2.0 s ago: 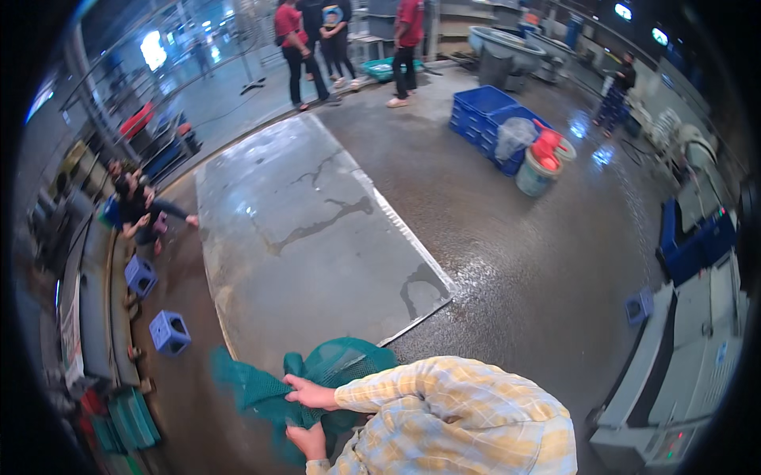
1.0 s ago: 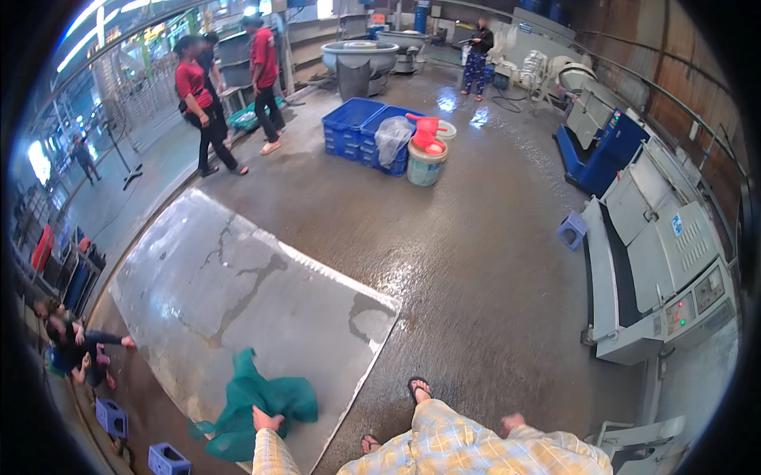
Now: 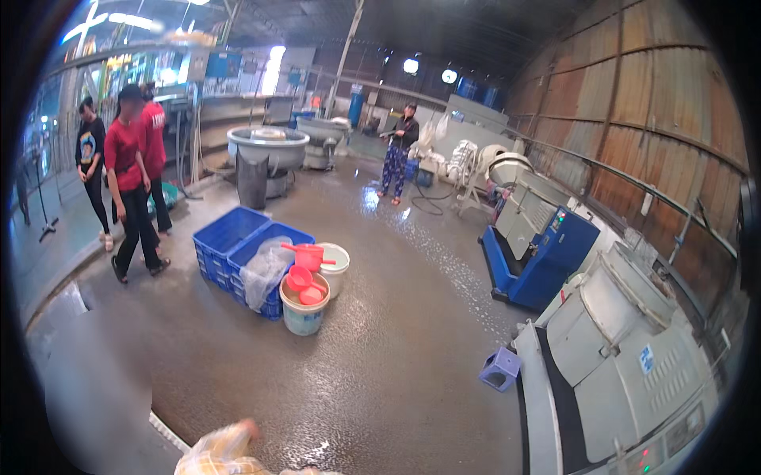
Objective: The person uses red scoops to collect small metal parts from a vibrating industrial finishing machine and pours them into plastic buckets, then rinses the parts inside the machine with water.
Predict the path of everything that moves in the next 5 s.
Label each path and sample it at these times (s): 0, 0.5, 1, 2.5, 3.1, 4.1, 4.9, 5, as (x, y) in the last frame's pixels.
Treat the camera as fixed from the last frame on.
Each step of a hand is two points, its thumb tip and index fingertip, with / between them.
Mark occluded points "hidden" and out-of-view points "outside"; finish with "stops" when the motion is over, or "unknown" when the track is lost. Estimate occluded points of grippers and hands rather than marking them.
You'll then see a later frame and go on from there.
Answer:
orange-red plastic scoop: (308, 254) (308, 254) (308, 266) (367, 167) (341, 151) (322, 136) (312, 132) hidden
bright red plastic scoop: (308, 261) (308, 261) (309, 270) (377, 173) hidden (393, 170) (383, 149) (382, 150)
left hand: (267, 432)/(263, 426) (351, 322)/(341, 321) (297, 273)/(299, 278) (357, 175)/(356, 175) (332, 161)/(332, 163) (315, 138)/(313, 139) (309, 135)/(307, 136) (310, 134)/(309, 134)
right hand: outside (433, 417)/(434, 421) (439, 316)/(443, 317) (374, 188)/(374, 189) (398, 203)/(397, 204) (392, 178)/(390, 179) (383, 156)/(382, 157) (381, 158)/(380, 158)

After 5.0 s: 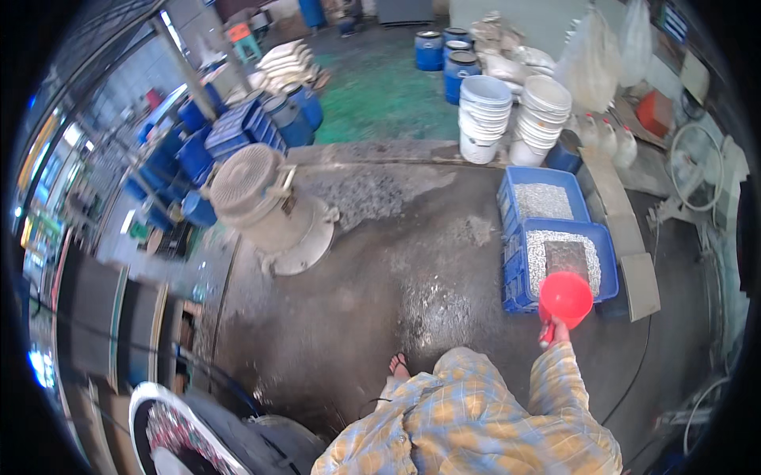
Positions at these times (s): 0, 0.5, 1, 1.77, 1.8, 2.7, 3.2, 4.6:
bright red plastic scoop: (565, 299) (528, 360) (536, 302) (310, 276) (312, 278) (214, 320) (220, 367) (361, 394)
blue-grey plastic bucket: (486, 95) (486, 95) (486, 95) (484, 126) (484, 129) (448, 242) (426, 214) (397, 305)
stack of white buckets: (482, 129) (482, 129) (482, 129) (476, 164) (476, 168) (426, 283) (452, 271) (452, 271)
left hand: (173, 433)/(173, 433) (375, 197)/(371, 204) (476, 129)/(461, 118) (465, 146)/(473, 140) (464, 150)/(472, 145) (418, 272)/(431, 266) (385, 234)/(397, 222) (391, 247)/(387, 255)
right hand: (553, 313)/(548, 320) (520, 352)/(516, 353) (515, 306)/(506, 306) (315, 253)/(312, 250) (316, 253)/(313, 251) (227, 306)/(231, 301) (220, 349)/(220, 342) (360, 344)/(368, 349)

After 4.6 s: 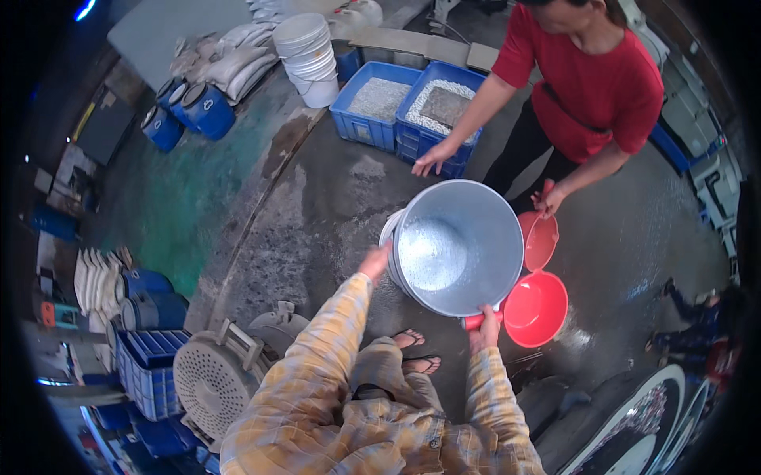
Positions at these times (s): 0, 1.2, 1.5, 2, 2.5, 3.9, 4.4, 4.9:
bright red plastic scoop: (534, 309) (529, 385) (447, 431) outside (563, 452) (586, 405) (593, 426) (536, 399)
blue-grey plastic bucket: (457, 248) (494, 301) (501, 311) (466, 356) (514, 420) stops
left hand: (387, 234)/(387, 245) (460, 283)/(462, 292) (505, 335)/(495, 340) (452, 357)/(451, 352) (535, 462)/(577, 419) (569, 413)/(600, 383) (584, 423)/(579, 418) (511, 409)/(520, 387)
right hand: (480, 301)/(482, 297) (476, 369)/(481, 363) (423, 401)/(420, 402) outside (511, 451)/(516, 440) (587, 415)/(580, 413) (608, 470)/(612, 456) outside

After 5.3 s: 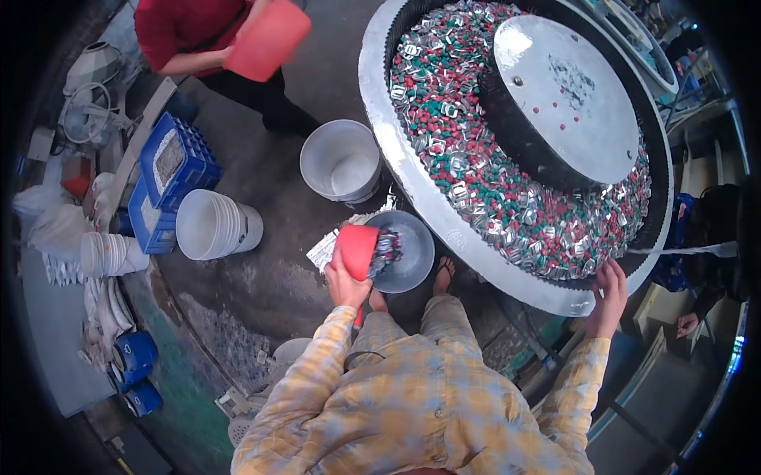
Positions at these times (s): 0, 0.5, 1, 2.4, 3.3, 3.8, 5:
bright red plastic scoop: (360, 252) (347, 247) (495, 162) (483, 177) (346, 247) (332, 239) (482, 173)
left hand: (365, 279)/(336, 244) (353, 281)/(331, 246) (463, 209)/(490, 134) (434, 197)/(443, 164) (355, 277)/(321, 242) (343, 277)/(308, 240) (473, 205)/(468, 146)
right hand: (612, 271)/(611, 260) (590, 253)/(600, 247) (567, 238)/(592, 229) (600, 201)/(592, 187) (611, 258)/(610, 248) (597, 257)/(602, 249) (507, 175)/(505, 197)

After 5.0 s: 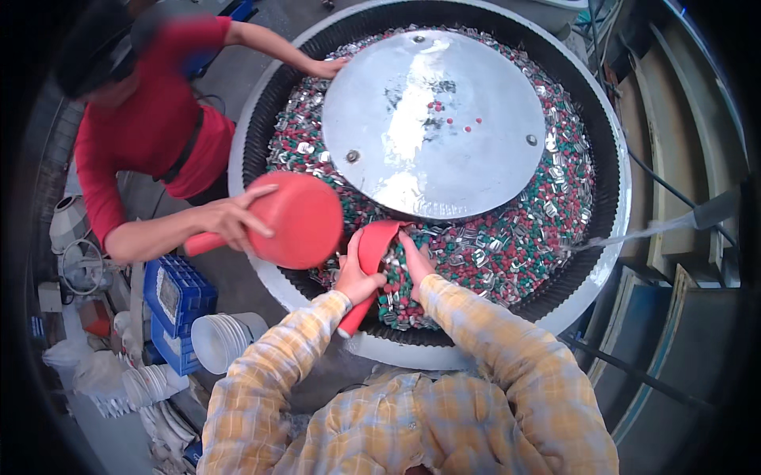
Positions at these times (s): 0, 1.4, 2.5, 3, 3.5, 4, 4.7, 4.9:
bright red plastic scoop: (378, 246) (288, 351) (239, 328) (378, 252) (394, 250) (385, 277) (284, 365) (292, 373)
left hand: (381, 280)/(356, 228) (296, 375)/(257, 348) (233, 386)/(200, 337) (370, 295)/(362, 233) (392, 287)/(371, 230) (349, 304)/(345, 252) (276, 413)/(253, 366) (303, 401)/(259, 377)
right hand: (402, 236)/(424, 245) (512, 253)/(520, 236) (522, 238)/(545, 215) (489, 260)/(510, 245) (413, 238)/(431, 243) (430, 244)/(430, 220) (463, 255)/(459, 233) (434, 270)/(433, 244)

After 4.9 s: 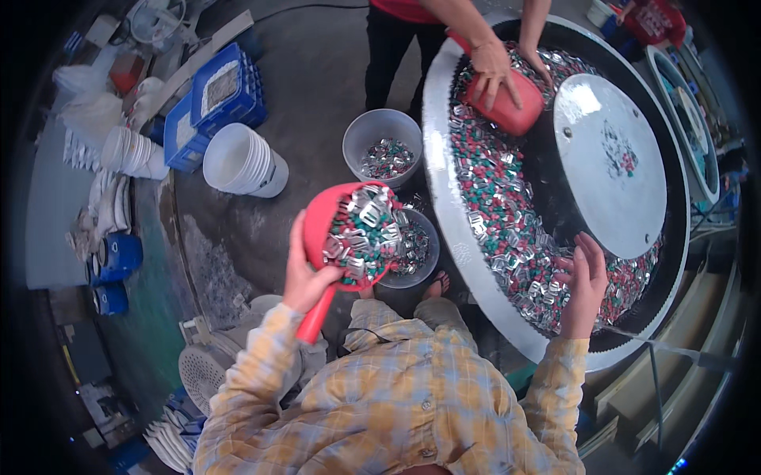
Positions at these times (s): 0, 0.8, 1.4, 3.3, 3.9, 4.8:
bright red plastic scoop: (353, 235) (382, 243) (396, 228) (425, 284) (351, 238) (508, 194)
white plastic bucket: (228, 158) (228, 158) (228, 158) (303, 292) stops
left hand: (338, 271)/(308, 212) (392, 283)/(384, 248) (265, 184)/(265, 199) (319, 327)/(316, 326) (360, 314)/(308, 247) (466, 216)/(504, 159)
right hand: (579, 250)/(582, 233) (405, 256)/(418, 247) (413, 222)/(419, 217) (434, 307)/(439, 296) (352, 275)/(363, 243) (550, 286)/(567, 295)

